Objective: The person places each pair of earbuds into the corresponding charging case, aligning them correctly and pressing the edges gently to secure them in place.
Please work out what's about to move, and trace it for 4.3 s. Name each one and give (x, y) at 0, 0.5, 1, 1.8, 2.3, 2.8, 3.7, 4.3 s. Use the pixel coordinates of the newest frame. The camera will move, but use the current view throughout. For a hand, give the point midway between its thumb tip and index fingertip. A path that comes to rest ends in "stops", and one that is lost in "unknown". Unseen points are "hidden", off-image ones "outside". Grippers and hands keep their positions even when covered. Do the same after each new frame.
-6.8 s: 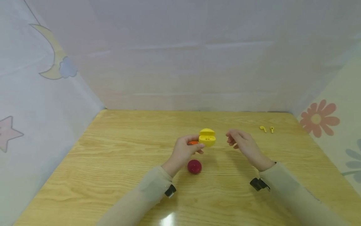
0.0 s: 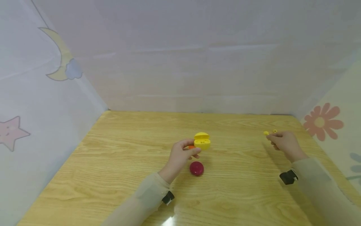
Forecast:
yellow earbud: (266, 133) (265, 135) (263, 137) (254, 138) (247, 141) (241, 141) (224, 141) (217, 139)
right hand: (272, 137) (270, 139) (268, 141) (260, 141) (252, 144) (245, 145) (228, 145) (222, 143)

